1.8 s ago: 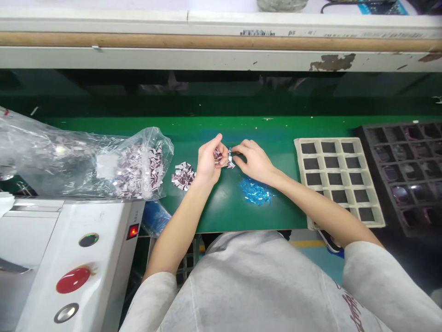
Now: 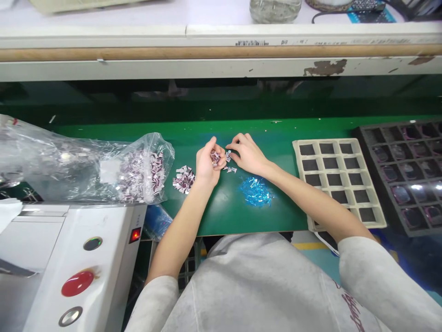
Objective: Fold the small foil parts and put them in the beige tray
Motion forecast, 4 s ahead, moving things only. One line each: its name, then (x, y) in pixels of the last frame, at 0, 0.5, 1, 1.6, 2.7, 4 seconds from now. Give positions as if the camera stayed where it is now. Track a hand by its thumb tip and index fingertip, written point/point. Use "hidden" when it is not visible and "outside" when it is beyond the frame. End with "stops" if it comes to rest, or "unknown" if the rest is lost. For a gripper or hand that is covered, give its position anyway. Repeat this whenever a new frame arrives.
handful of purple and silver foil parts: (216, 158) (224, 160) (222, 158) (222, 160) (225, 157) (225, 164)
small foil part: (228, 151) (232, 150) (236, 148) (235, 147) (239, 152) (238, 153)
left hand: (218, 132)/(217, 152) (233, 141)/(229, 153) (234, 148)/(234, 157) (233, 148)/(233, 159) (241, 151)/(237, 155) (237, 152)/(234, 156)
right hand: (231, 153)/(226, 151) (238, 150)/(236, 152) (241, 150)/(239, 154) (240, 149)/(239, 154) (241, 151)/(240, 152) (247, 151)/(245, 157)

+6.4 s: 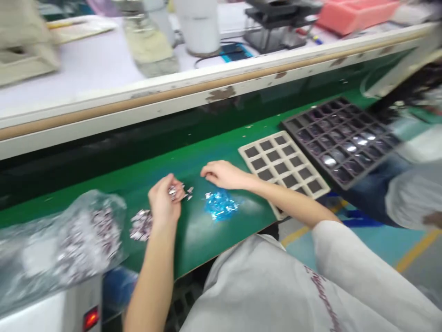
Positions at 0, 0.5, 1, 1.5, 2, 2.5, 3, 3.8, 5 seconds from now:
handful of purple and silver foil parts: hidden (171, 191) (179, 189) (178, 189) (177, 189) (172, 189) (161, 193) (163, 193) hidden
small foil part: hidden hidden hidden hidden (195, 178) (185, 175) hidden hidden hidden
right hand: (206, 178)/(200, 182) (208, 194)/(206, 196) (202, 187)/(200, 185) (211, 184)/(207, 186) (191, 176)/(195, 175) (191, 178)/(193, 178) (195, 184)/(191, 184) (191, 188)/(188, 191) (191, 180)/(192, 185)

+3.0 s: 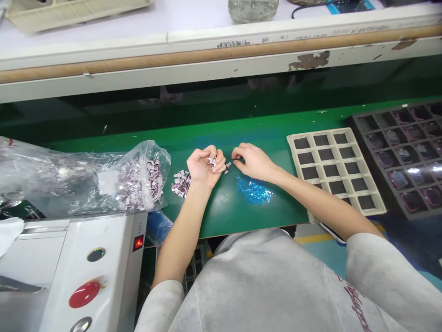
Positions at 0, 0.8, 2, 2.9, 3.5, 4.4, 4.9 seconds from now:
left hand: (213, 144)/(208, 160) (218, 139)/(217, 151) (229, 149)/(229, 155) (204, 134)/(201, 155) (211, 138)/(208, 154) unknown
right hand: (237, 162)/(233, 161) (232, 165)/(229, 166) (238, 158)/(237, 162) (222, 160)/(215, 159) (223, 156)/(215, 156) (221, 151)/(222, 148) (223, 149)/(224, 151)

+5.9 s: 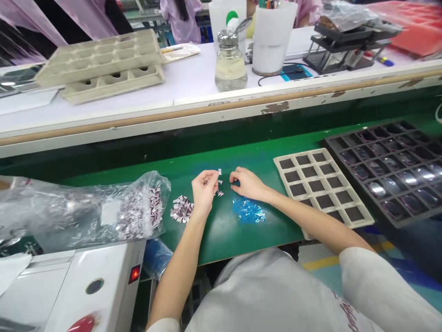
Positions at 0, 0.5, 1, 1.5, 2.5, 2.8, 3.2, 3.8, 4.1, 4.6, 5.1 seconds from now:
small foil part: (220, 172) (210, 173) hidden hidden hidden hidden hidden hidden hidden hidden hidden
small foil part: hidden hidden hidden (218, 173) (213, 173) (203, 172) hidden hidden hidden hidden hidden
small foil part: hidden hidden hidden hidden hidden hidden hidden hidden (218, 182) (221, 172) (218, 174)
left hand: (222, 172)/(219, 174) (210, 174)/(208, 177) (206, 177)/(205, 178) (215, 168)/(217, 178) (213, 166)/(212, 178) (203, 165)/(202, 176) (194, 163)/(198, 177) (202, 164)/(202, 176) (212, 167)/(212, 177) (222, 170)/(220, 176) (219, 169)/(220, 176)
right hand: (234, 186)/(232, 184) (221, 180)/(216, 182) (225, 183)/(220, 184) (218, 172)/(218, 173) (227, 183)/(228, 188) (221, 183)/(217, 179) (217, 187)/(213, 182) (221, 182)/(220, 182) (220, 183)/(222, 184) (222, 172)/(223, 169) (219, 177)/(221, 180)

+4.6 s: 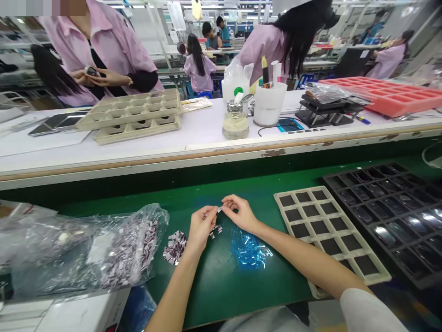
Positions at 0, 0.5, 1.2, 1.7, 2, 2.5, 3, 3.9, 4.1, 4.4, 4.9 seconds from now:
handful of purple and silver foil parts: (205, 216) (203, 218) (199, 220) (193, 218) (201, 215) (213, 212) (208, 216) (197, 225) (201, 222) (202, 220) (204, 217)
small foil part: hidden hidden hidden hidden (218, 208) (222, 205) (209, 205) hidden hidden hidden hidden
small foil part: hidden hidden hidden hidden hidden hidden hidden (213, 218) (214, 212) (220, 204) (219, 207)
left hand: (220, 207)/(218, 212) (217, 205)/(218, 212) (201, 206)/(200, 212) (194, 197)/(191, 212) (212, 199)/(214, 209) (223, 206)/(224, 208) (209, 205)/(209, 209) (205, 199)/(198, 213) (209, 202)/(207, 208) (220, 208)/(218, 206) (220, 209)/(219, 210)
right hand: (221, 208)/(221, 205) (217, 214)/(219, 217) (224, 216)/(221, 216) (214, 212)/(211, 213) (218, 207)/(220, 203) (219, 205)/(222, 200) (219, 209)/(222, 206) (215, 221)/(212, 222) (216, 215)/(215, 216) (219, 207)/(223, 203) (218, 208)/(221, 202)

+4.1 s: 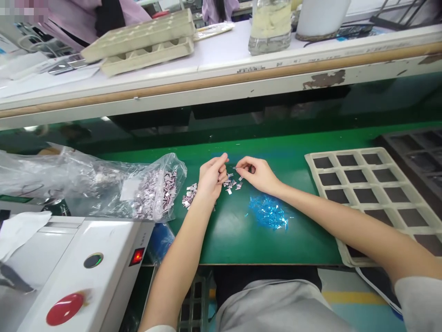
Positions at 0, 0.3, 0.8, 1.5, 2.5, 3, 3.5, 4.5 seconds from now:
handful of purple and silver foil parts: (221, 174) (222, 172) (224, 169) (221, 171) (226, 171) (228, 172) (230, 172) (224, 174)
small foil part: (235, 168) (242, 157) (241, 160) hidden hidden hidden hidden hidden
left hand: (230, 152)/(228, 162) (242, 161)/(240, 161) (243, 162)/(241, 165) (225, 160)/(222, 165) (238, 161)/(238, 164) (246, 161)/(246, 168) (245, 164)/(245, 170) (232, 151)/(228, 166)
right hand: (236, 170)/(236, 172) (241, 158)/(245, 157) (241, 160)/(243, 156) (252, 172)/(251, 175) (247, 164)/(245, 165) (242, 162)/(241, 161) (244, 160)/(246, 163) (241, 175)/(241, 178)

